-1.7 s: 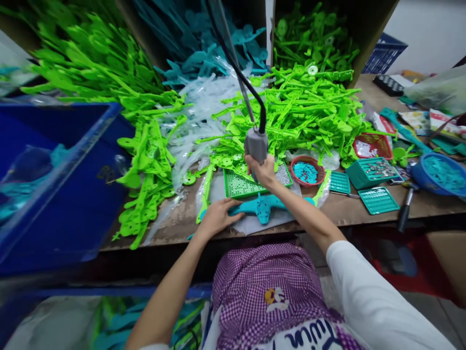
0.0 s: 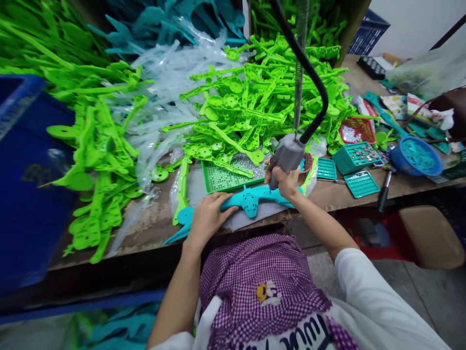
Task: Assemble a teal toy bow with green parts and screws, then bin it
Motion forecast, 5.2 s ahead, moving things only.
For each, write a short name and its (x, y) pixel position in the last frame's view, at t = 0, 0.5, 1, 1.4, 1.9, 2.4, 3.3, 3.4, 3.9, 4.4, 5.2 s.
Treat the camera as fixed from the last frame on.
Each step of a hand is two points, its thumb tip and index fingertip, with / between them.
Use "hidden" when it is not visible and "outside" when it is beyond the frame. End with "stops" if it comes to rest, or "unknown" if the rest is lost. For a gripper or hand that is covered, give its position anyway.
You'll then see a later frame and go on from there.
grey electric screwdriver: (286, 159) (293, 158) (298, 159) (296, 161) (294, 160) (302, 154) (292, 136) (249, 137) (233, 140) (232, 141) (313, 159)
left hand: (236, 205)/(233, 194) (256, 202)/(255, 189) (266, 198)/(263, 200) (263, 201)/(262, 194) (240, 207)/(244, 191) stops
right hand: (267, 167)/(266, 177) (278, 174)/(265, 175) (283, 175)/(262, 169) (279, 174)/(269, 174) (276, 170)/(272, 177) (281, 168)/(269, 171) (263, 145)/(253, 153) (240, 143)/(239, 152) (218, 144)/(220, 153) (217, 145)/(220, 157) (297, 170)/(284, 168)

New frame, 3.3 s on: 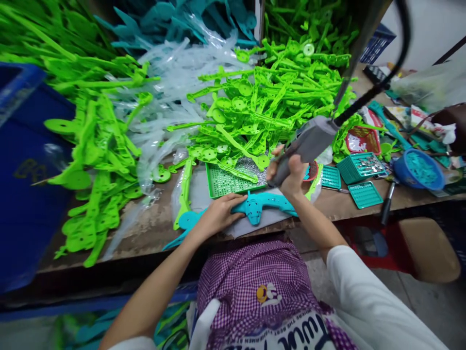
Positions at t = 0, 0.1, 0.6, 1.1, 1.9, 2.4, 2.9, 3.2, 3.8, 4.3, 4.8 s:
grey electric screwdriver: (306, 147) (261, 145) (243, 146) (242, 147) (325, 172) (306, 171) (324, 140) (244, 136) (244, 142) (244, 140) (247, 136)
right hand: (276, 155)/(264, 161) (253, 152)/(249, 159) (229, 150)/(229, 158) (227, 151)/(228, 162) (310, 183)/(294, 177) (288, 181)/(285, 187) (312, 150)/(296, 153) (229, 146)/(234, 156) (230, 145)/(230, 154) (231, 143)/(231, 152) (234, 137)/(232, 148)

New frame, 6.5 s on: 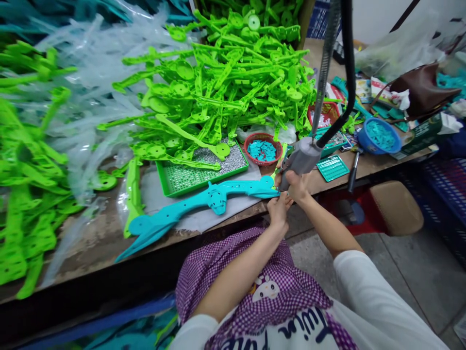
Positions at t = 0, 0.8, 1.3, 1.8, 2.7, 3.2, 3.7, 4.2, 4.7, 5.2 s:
grey electric screwdriver: (300, 161) (305, 148) (229, 133) (177, 121) outside stops
left hand: (287, 188)/(287, 194) (286, 190)/(286, 192) (217, 232)/(217, 227) (136, 226)/(120, 220) unknown
right hand: (280, 171)/(277, 182) (276, 156)/(273, 168) (224, 156)/(224, 137) (164, 154)/(172, 132) (308, 125)/(314, 119) (322, 114)/(322, 116) (329, 108)/(333, 114) (246, 181)/(245, 179) (245, 186)/(240, 181) (249, 192)/(250, 185)

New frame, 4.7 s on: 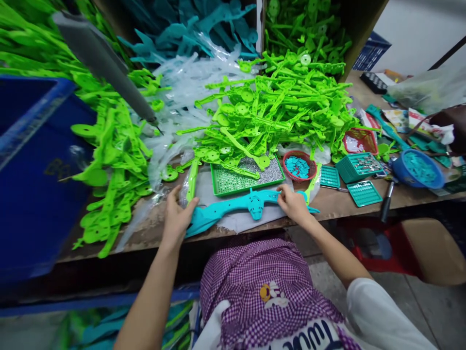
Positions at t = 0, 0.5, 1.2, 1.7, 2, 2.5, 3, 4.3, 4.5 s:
teal and green toy bow: (255, 203) (256, 205) (257, 209) (259, 209) (264, 213) (275, 199) (277, 194) (257, 207) (260, 201)
left hand: (198, 196)/(181, 184) (193, 202)/(171, 188) (181, 202)/(169, 204) (169, 215)/(163, 219) (160, 228)/(154, 233) (162, 226)/(172, 203) (187, 221)/(189, 209) (171, 199)/(162, 206) (203, 225)/(187, 224)
right hand: (279, 196)/(275, 191) (288, 202)/(287, 196) (342, 178)/(338, 183) (343, 185)/(336, 192) (346, 215)/(349, 222) (211, 234)/(207, 234) (221, 229)/(230, 234) (371, 160)/(356, 174) (376, 160)/(358, 173)

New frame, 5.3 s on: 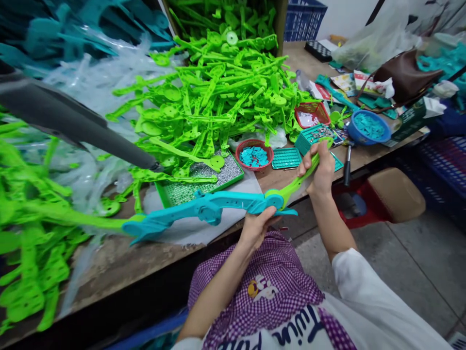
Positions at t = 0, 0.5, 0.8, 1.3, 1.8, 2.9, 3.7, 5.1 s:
left hand: (277, 207)/(271, 203) (273, 206)/(266, 202) (278, 212)/(271, 209) (265, 209)/(261, 203) (266, 209)/(262, 203) (270, 208)/(265, 201) (243, 227)/(241, 222) (198, 226)/(201, 213)
right hand: (325, 136)/(312, 153) (314, 132)/(305, 148) (252, 130)/(254, 143) (279, 234)/(271, 217) (271, 227)/(269, 217) (313, 164)/(303, 168) (315, 170)/(302, 173) (316, 157)/(304, 168)

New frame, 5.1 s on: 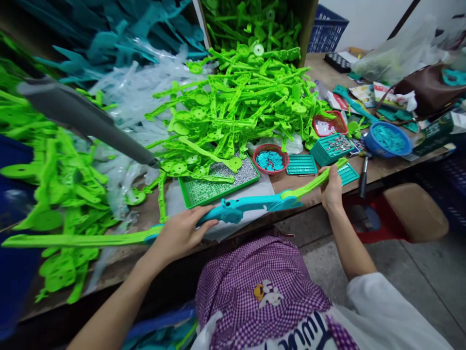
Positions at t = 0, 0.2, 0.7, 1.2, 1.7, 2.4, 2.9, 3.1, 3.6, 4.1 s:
teal and green toy bow: (229, 210) (230, 216) (215, 240) (221, 242) (235, 255) (261, 240) stops
small hammer with black grip: (364, 175) (364, 175) (364, 175) (364, 175) (364, 175) (366, 171) (376, 172) (381, 180) (319, 213) (316, 219)
left hand: (216, 222)/(219, 210) (214, 227)/(216, 216) (193, 258)/(199, 244) (199, 263)/(204, 246) (232, 270)/(238, 260) (266, 248)/(261, 248) (272, 245)/(266, 245) (271, 243)/(266, 246) (267, 248)/(259, 251) (269, 248)/(261, 249)
right hand: (335, 166)/(321, 175) (329, 175)/(321, 181) (302, 192)/(301, 191) (304, 200)/(302, 196) (313, 196)/(310, 189) (368, 175)/(366, 178) (375, 175)/(378, 177) (372, 186)/(368, 188) (324, 231)/(320, 215) (321, 237)/(319, 219)

